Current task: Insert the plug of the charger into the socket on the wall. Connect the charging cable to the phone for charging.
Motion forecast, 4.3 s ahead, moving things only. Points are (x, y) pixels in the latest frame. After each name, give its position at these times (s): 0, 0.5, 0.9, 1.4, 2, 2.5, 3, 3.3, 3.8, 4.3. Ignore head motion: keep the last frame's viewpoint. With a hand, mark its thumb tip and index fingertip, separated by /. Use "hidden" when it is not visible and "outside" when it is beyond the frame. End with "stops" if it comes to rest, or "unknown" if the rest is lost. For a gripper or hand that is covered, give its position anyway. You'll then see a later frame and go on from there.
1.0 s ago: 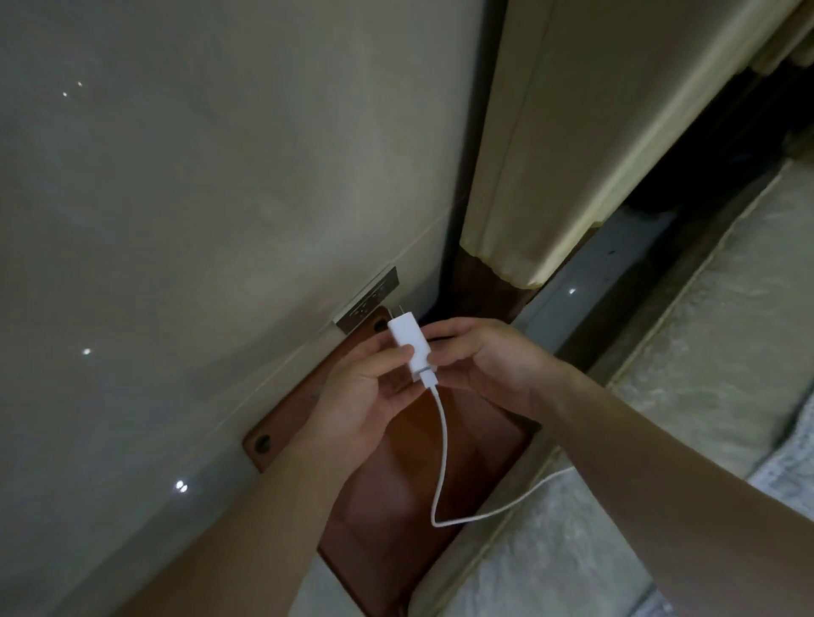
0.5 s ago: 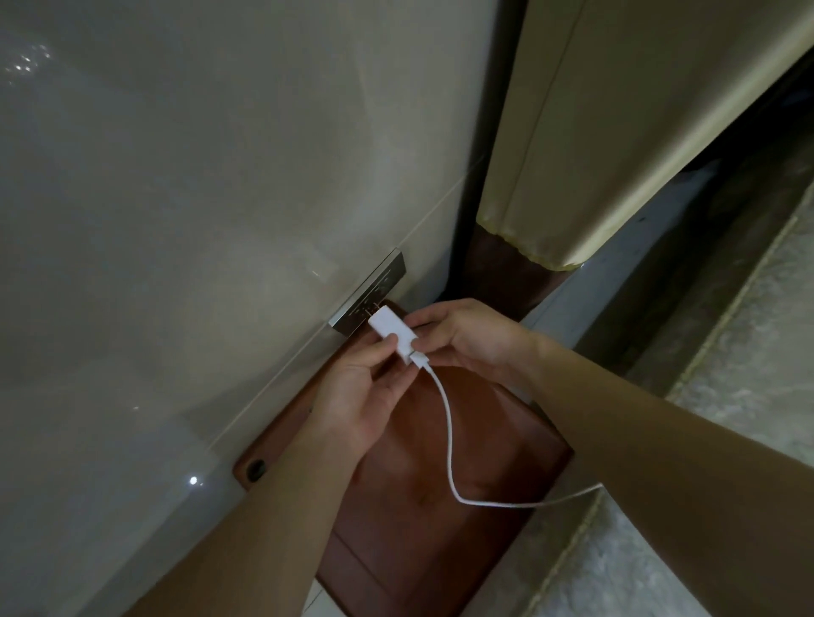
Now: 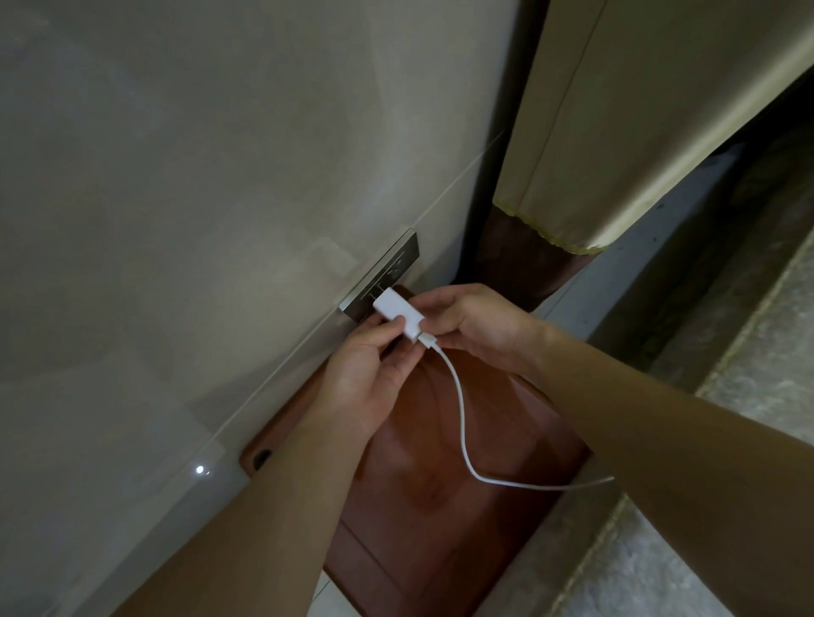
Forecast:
white charging cable: (485, 480) (485, 471) (481, 464) (479, 463) (655, 410) stops
left hand: (406, 321)/(409, 304) (407, 316)/(413, 307) (397, 312)/(403, 303) (396, 311)/(402, 301) (386, 321)/(395, 319) (439, 384)/(431, 362) outside/(762, 555) outside outside outside
right hand: (422, 332)/(404, 308) (421, 322)/(410, 303) (409, 317)/(401, 298) (412, 318)/(403, 303) (438, 326)/(426, 304) (518, 374)/(505, 341) outside outside outside outside

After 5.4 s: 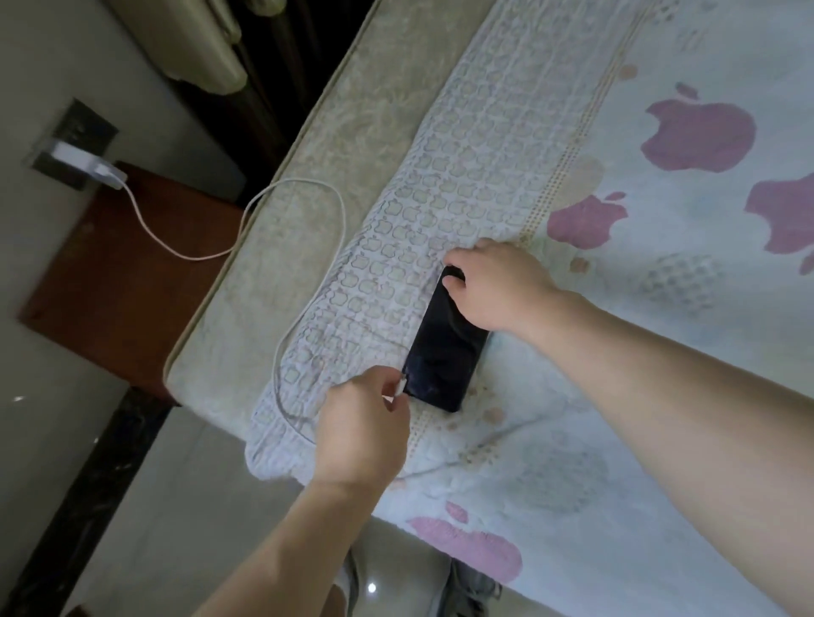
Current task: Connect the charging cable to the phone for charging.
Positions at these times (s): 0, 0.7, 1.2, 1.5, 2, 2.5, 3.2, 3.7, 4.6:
black smartphone: (449, 341) (448, 342) (446, 342) (445, 343) (444, 344) (445, 343) (452, 339) (467, 322) (466, 315)
left hand: (393, 392)/(403, 383) (419, 428)/(418, 418) (411, 427)/(415, 422) (410, 421)/(408, 411) (405, 417)/(403, 408) (405, 417)/(402, 409) (438, 387)/(415, 390) (487, 354)/(442, 298) (485, 340)/(443, 287)
right hand: (444, 272)/(447, 261) (442, 264)/(450, 266) (440, 262)/(447, 263) (441, 265)/(452, 268) (444, 264)/(449, 265) (451, 271)/(447, 263) (464, 289)/(453, 249) (520, 296)/(497, 258) (520, 312)/(511, 268)

